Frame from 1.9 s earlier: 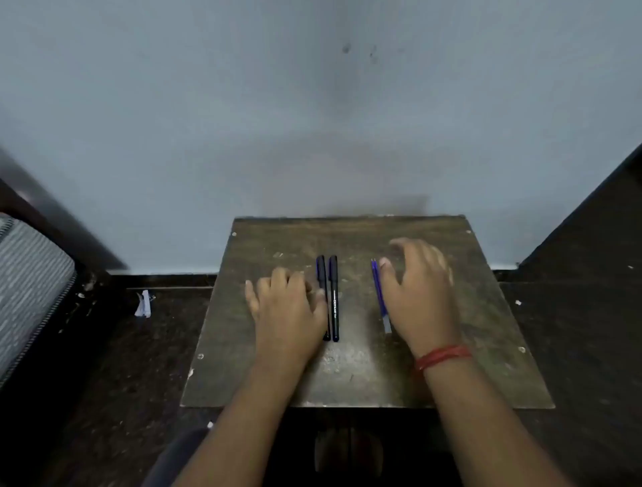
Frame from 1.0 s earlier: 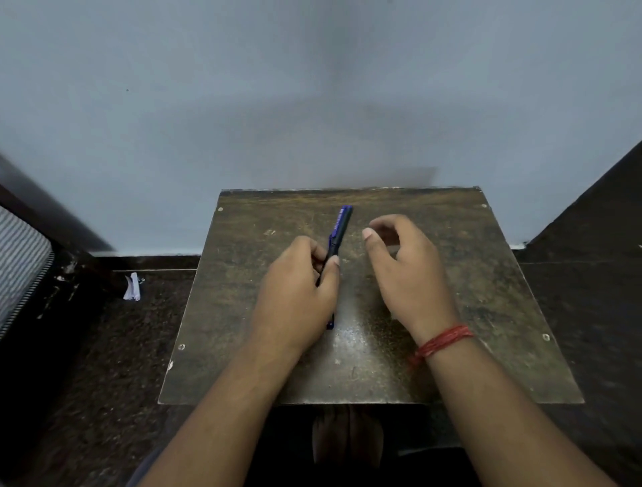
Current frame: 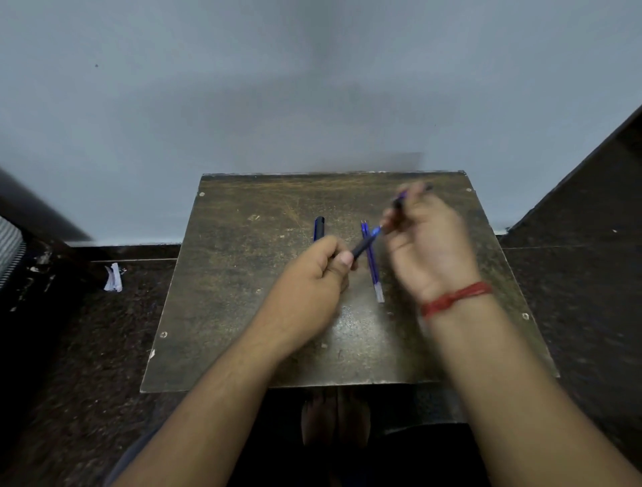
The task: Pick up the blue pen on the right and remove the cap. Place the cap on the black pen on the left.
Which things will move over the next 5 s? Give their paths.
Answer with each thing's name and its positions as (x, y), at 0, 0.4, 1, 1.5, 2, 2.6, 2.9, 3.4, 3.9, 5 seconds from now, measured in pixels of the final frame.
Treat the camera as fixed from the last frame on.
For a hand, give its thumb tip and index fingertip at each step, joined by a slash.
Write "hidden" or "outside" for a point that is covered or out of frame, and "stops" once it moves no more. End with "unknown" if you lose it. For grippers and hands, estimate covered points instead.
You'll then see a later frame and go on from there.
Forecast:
black pen barrel: (353, 255) (327, 244) (325, 240) (341, 249) (343, 254) (338, 253) (340, 256) stops
black pen cap with blue clip: (403, 199) (402, 222) (400, 246) stops
black pen grip with blue tip: (367, 241) (335, 226) (333, 220) (353, 225) (357, 228) (349, 221) (351, 225) stops
left hand: (349, 252)/(353, 271) (323, 240)/(333, 259) (317, 235)/(331, 252) (337, 242)/(343, 263) (337, 240)/(353, 259) (330, 239)/(349, 257) stops
right hand: (408, 186)/(403, 191) (392, 223)/(406, 215) (402, 200)/(415, 219) (347, 219)/(354, 229) (350, 215)/(356, 223) (351, 223)/(340, 210) (348, 218)/(353, 217) (346, 214)/(352, 219) (348, 217)/(354, 222) (353, 222)/(352, 218)

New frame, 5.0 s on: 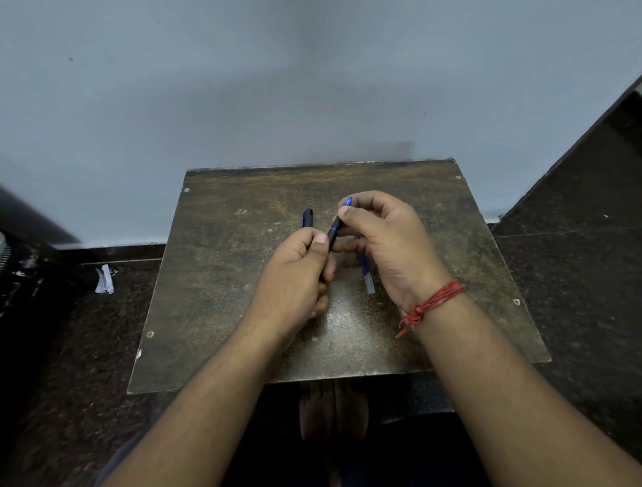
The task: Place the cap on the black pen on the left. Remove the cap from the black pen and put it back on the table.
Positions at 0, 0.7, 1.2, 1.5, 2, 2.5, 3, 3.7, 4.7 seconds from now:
black pen grip with blue tip: (341, 215) (342, 214) (341, 216) (350, 207) (420, 188) (404, 222) hidden hidden (398, 235)
blue ink refill: hidden hidden hidden (336, 234) (347, 223) (348, 222) (347, 221) (351, 223) (411, 215)
left hand: (321, 234)/(337, 252) (322, 234)/(339, 251) (322, 233)/(336, 252) (325, 234)/(346, 233) (326, 236)/(348, 233) (326, 235)/(348, 232) (326, 235)/(347, 231) (331, 239)/(341, 253) (333, 243)/(345, 253)
right hand: (340, 213)/(339, 209) (345, 208)/(343, 197) (342, 205)/(339, 203) (352, 202)/(347, 197) (421, 177)/(415, 175) (401, 222)/(406, 215) (401, 188)/(399, 193) (355, 203)/(361, 215) (412, 215)/(413, 216)

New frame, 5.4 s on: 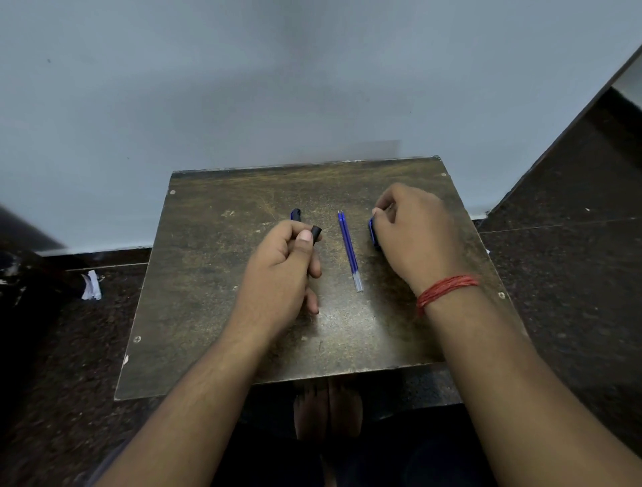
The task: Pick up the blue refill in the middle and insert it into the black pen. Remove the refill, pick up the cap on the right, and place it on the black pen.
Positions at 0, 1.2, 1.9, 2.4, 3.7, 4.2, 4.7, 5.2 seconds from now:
black pen barrel: (314, 237) (316, 235) (316, 242) (302, 260) (307, 265) (300, 264) stops
black pen grip with blue tip: (386, 232) (386, 232) (386, 232) (386, 232) (386, 232) (386, 232) (383, 224) (362, 198)
blue ink refill: (352, 251) (345, 229) (330, 221) (363, 204) (328, 224) (326, 217) stops
left hand: (306, 233)/(320, 243) (306, 232)/(321, 242) (310, 233)/(334, 223) (304, 232)/(321, 238) stops
right hand: (380, 205)/(380, 210) (354, 235)/(361, 210) (332, 217)/(343, 198) (368, 189)/(367, 187) (333, 202)/(333, 209) (401, 173)/(397, 179) (386, 218)/(392, 222) (362, 194)/(361, 200)

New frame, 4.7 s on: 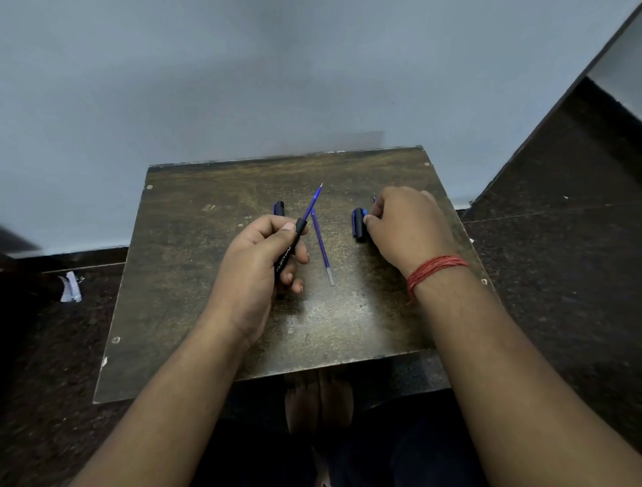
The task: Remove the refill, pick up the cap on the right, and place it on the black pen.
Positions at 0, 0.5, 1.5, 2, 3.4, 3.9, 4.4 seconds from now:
black pen grip with blue tip: (367, 215) (344, 188) (338, 186) (315, 202) (314, 206) stops
right hand: (371, 208)/(377, 212) (345, 184)/(344, 190) (337, 188)/(334, 180) (317, 209)/(313, 195) (316, 188)/(313, 195) (310, 191)/(314, 204) (304, 195)/(317, 203)

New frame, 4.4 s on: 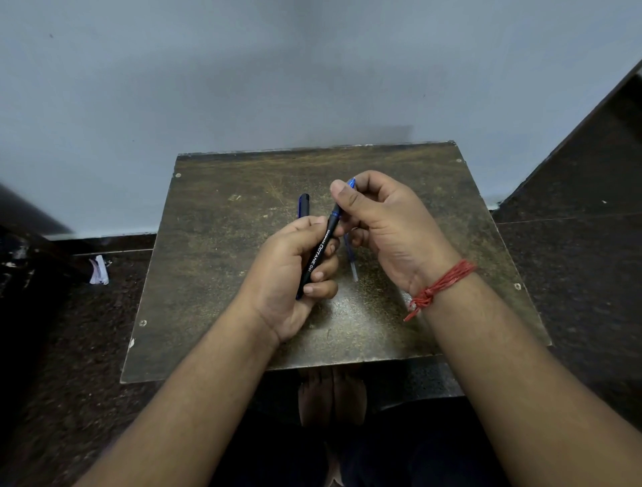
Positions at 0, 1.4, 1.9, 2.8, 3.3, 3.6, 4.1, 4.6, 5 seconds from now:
black pen barrel: (314, 259) (313, 258) (314, 258) (314, 256) (314, 256) (304, 248) (306, 250) (312, 254) (317, 257)
black pen cap with blue clip: (382, 223) (382, 223) (382, 223) (382, 223) (382, 223) (382, 223) (368, 211) (382, 171) (367, 177)
black pen grip with blue tip: (343, 199) (341, 201) (343, 200) (341, 200) (341, 200) (325, 194) (326, 197) (338, 203) (344, 209)
left hand: (327, 222)/(339, 232) (326, 224)/(335, 232) (326, 222)/(335, 230) (325, 218)/(333, 230) (324, 217)/(332, 229) (310, 216)/(321, 224) (310, 218)/(322, 226) (321, 224)/(332, 232) (328, 228)/(338, 237)
right hand: (333, 187)/(345, 196) (338, 194)/(345, 196) (337, 193)/(346, 197) (343, 193)/(338, 197) (339, 190)/(341, 197) (401, 183)/(402, 185) (365, 212)/(367, 205) (380, 169)/(381, 166) (364, 176)/(370, 161)

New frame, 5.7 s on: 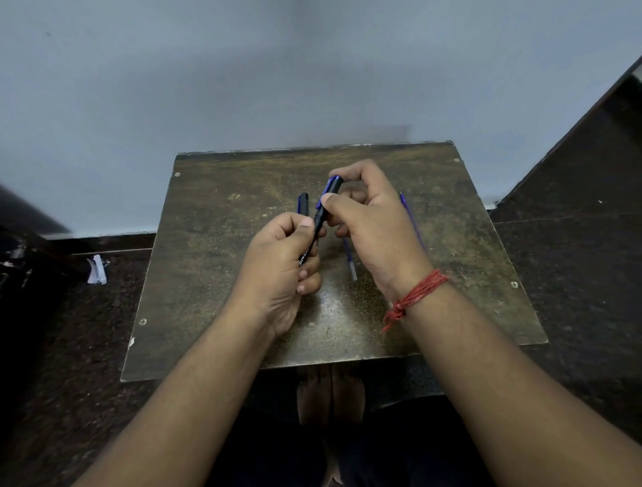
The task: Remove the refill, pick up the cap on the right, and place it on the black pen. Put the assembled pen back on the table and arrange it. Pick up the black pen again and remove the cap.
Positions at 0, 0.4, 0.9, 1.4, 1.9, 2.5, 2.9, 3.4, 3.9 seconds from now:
black pen barrel: (309, 247) (312, 219) (393, 224) (386, 238) hidden hidden hidden hidden (389, 244)
black pen cap with blue clip: (329, 194) (322, 179) (386, 169) (375, 202) stops
black pen: hidden hidden (304, 244) (304, 244) (303, 244) (314, 223) (334, 230) (320, 246) (328, 241)
black pen cap with blue clip: (303, 204) (303, 204) (303, 204) (303, 204) (303, 209) (326, 186) (351, 183) (335, 194) (397, 179)
left hand: (311, 220)/(316, 230) (302, 205)/(312, 227) (276, 195)/(282, 197) (296, 219)/(297, 221) (320, 239)/(299, 232) (320, 225)/(313, 223) (322, 208)/(328, 223) (322, 208)/(338, 235) (323, 220)/(341, 243)
right hand: (325, 197)/(330, 182) (313, 199)/(322, 199) (384, 181)/(389, 188) (377, 206)/(392, 206) (360, 191)/(370, 190) (342, 187)/(346, 200) (346, 183)/(342, 202) (328, 198)/(327, 207) (391, 180)/(384, 183)

